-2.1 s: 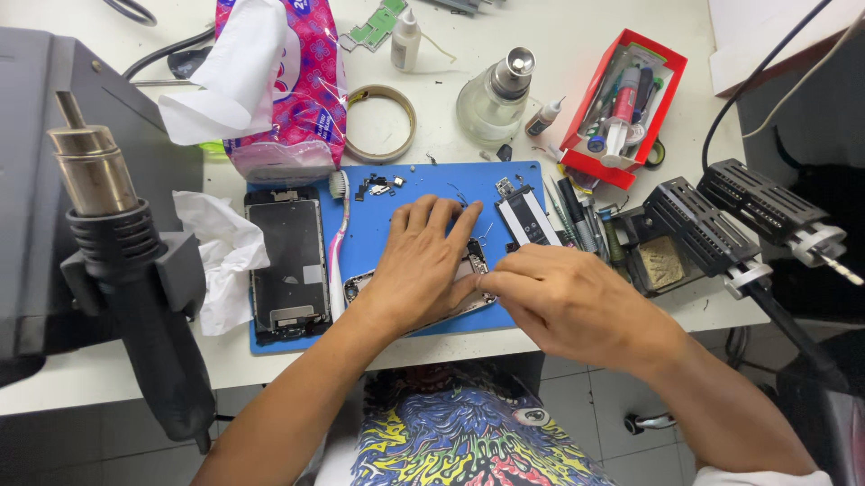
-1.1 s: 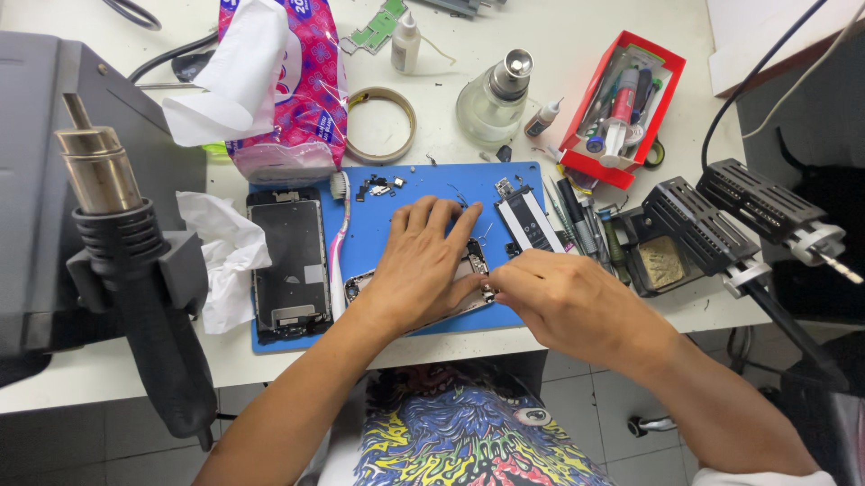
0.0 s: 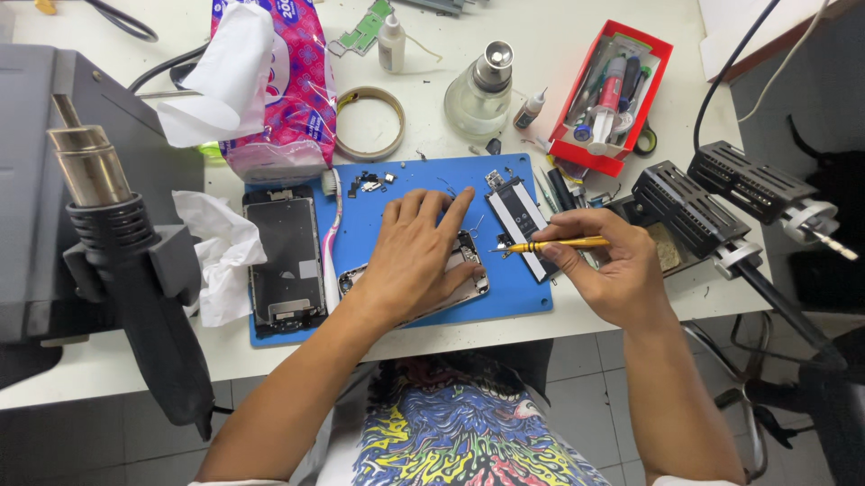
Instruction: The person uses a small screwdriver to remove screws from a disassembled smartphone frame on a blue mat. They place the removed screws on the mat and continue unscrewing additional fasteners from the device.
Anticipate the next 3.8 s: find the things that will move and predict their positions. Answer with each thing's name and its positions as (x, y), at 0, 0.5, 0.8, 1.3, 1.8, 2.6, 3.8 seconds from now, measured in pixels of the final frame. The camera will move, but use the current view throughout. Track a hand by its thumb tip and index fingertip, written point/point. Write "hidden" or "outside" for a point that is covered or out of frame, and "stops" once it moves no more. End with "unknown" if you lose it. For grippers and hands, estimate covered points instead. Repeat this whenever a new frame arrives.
small gold screwdriver: (557, 244) (540, 229) (526, 215) (523, 208) (522, 215) (528, 220) (519, 218)
left hand: (476, 271)/(469, 191) (447, 207)/(461, 198) (451, 212)/(462, 204) (443, 206)/(453, 212) (454, 212)/(461, 200) (432, 196)/(437, 199) (432, 199)/(438, 208)
right hand: (547, 247)/(551, 222) (533, 235)/(540, 203) (522, 219)/(531, 187) (517, 211)/(522, 179) (512, 222)/(522, 188) (522, 225)/(538, 199) (517, 224)/(532, 202)

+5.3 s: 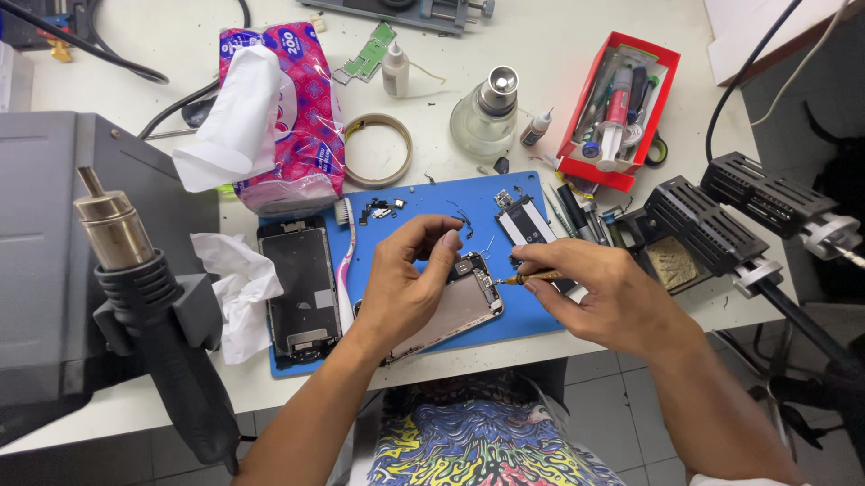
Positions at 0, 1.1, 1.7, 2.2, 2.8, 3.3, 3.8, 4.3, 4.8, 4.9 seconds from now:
small gold screwdriver: (532, 277) (494, 285) (492, 287) (487, 289) (490, 283) (493, 282) (491, 291) (498, 283) (550, 261) (539, 254)
left hand: (454, 237)/(463, 226) (451, 237)/(458, 226) (452, 237)/(460, 227) (453, 238)/(462, 228) (453, 239)/(462, 229) (457, 239)/(465, 231) (459, 241)/(467, 233) (457, 238)/(464, 226) (415, 220)/(424, 203) (418, 219)/(424, 201)
right hand: (531, 280)/(509, 256) (504, 284)/(479, 273) (495, 288)/(489, 287) (496, 290)/(486, 291) (490, 289)/(481, 276) (495, 289)/(477, 267) (501, 287)/(485, 290) (502, 285)/(479, 270) (541, 269)/(544, 240) (531, 262)/(532, 234)

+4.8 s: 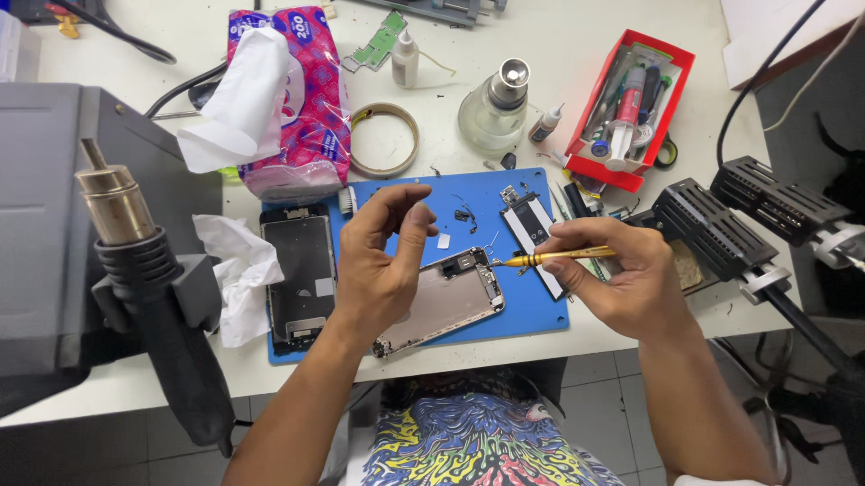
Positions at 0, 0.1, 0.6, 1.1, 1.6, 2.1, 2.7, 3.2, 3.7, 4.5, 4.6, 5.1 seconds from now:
small gold screwdriver: (556, 257) (545, 249) (520, 239) (502, 244) (511, 235) (522, 229) stops
left hand: (420, 210)/(431, 193) (424, 209)/(430, 191) (337, 226)/(368, 234) (371, 284)/(367, 270) (407, 284)/(396, 265) (398, 289)/(392, 280) (439, 270)/(435, 267) (438, 271)/(438, 266) (459, 248)/(462, 233) stops
right hand: (546, 265)/(551, 235) (536, 257)/(538, 229) (516, 235)/(522, 211) (501, 246)/(504, 231) (508, 241)/(513, 222) (526, 221)/(525, 211) (520, 223)/(519, 212) (526, 226)/(525, 212) (532, 221)/(531, 209) (529, 229)/(532, 213) stops

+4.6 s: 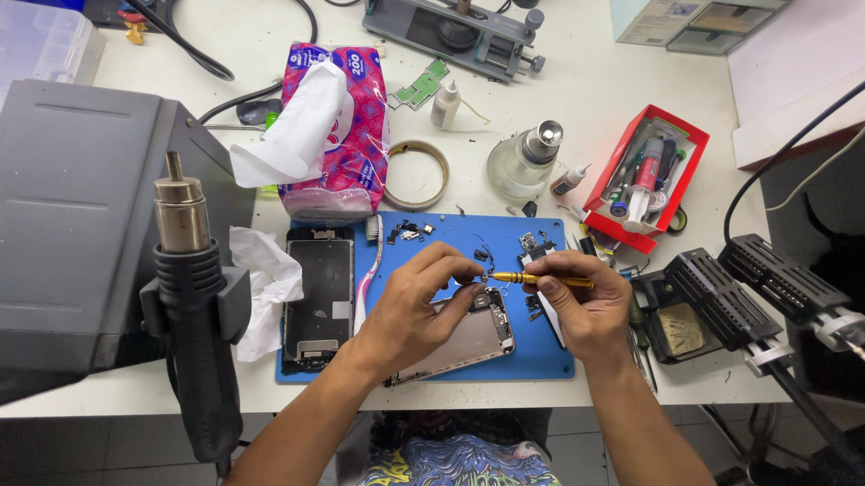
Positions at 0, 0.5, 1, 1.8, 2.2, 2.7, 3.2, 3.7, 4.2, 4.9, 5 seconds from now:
left hand: (479, 286)/(484, 277) (479, 285)/(486, 276) (473, 279)/(484, 284) (451, 262)/(456, 270) (448, 264)/(452, 282) (457, 273)/(456, 287) (455, 269)/(454, 289) (439, 255)/(458, 282) (452, 266)/(458, 283) stops
right hand: (544, 278)/(549, 264) (543, 282)/(547, 267) (543, 282)/(547, 268) (555, 283)/(557, 273) (542, 284)/(545, 274) (539, 292)/(542, 279) (539, 280)/(543, 257) (536, 273)/(539, 252) (539, 271)/(542, 251) (532, 275)/(540, 249) (530, 274)/(539, 244)

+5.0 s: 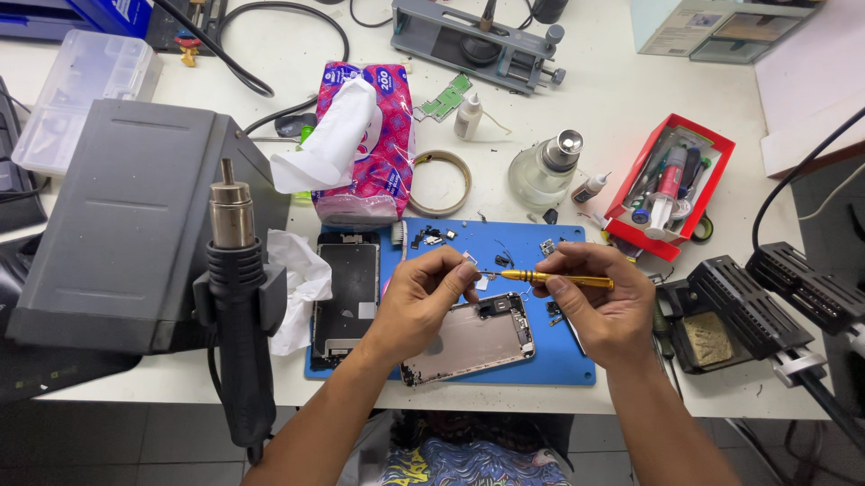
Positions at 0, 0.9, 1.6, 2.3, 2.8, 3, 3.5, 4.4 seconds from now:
left hand: (472, 266)/(477, 288) (469, 265)/(475, 289) (469, 264)/(475, 285) (470, 265)/(488, 257) (474, 272)/(487, 266) (479, 274)/(488, 270) (473, 270)/(479, 278) (467, 259)/(472, 257)
right hand: (551, 279)/(560, 250) (552, 275)/(560, 240) (551, 280)/(563, 245) (544, 278)/(556, 246) (549, 271)/(559, 239) (549, 271)/(558, 241) (541, 271)/(547, 244) (545, 256)/(543, 247)

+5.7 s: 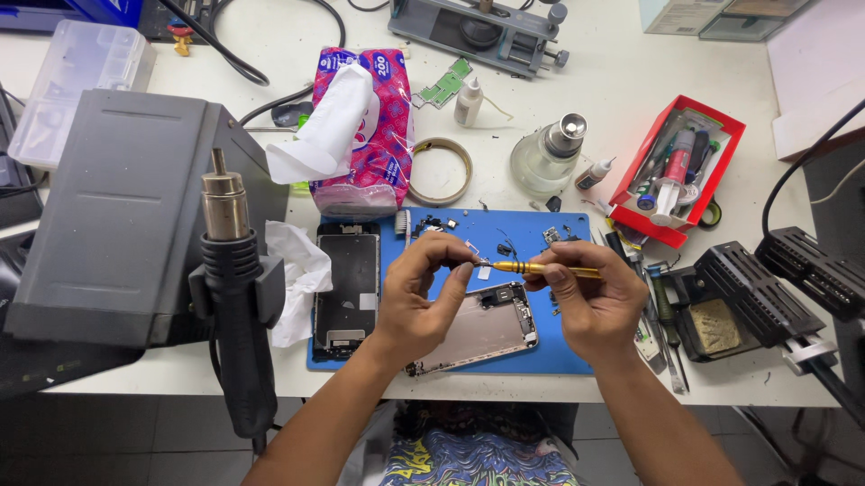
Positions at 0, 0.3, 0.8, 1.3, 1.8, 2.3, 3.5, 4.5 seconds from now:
right hand: (551, 266)/(552, 253) (551, 271)/(553, 258) (545, 275)/(547, 262) (538, 279)/(542, 266) (547, 269)/(548, 255) (552, 262)/(548, 249) (542, 260)/(537, 258) (541, 258)/(536, 259)

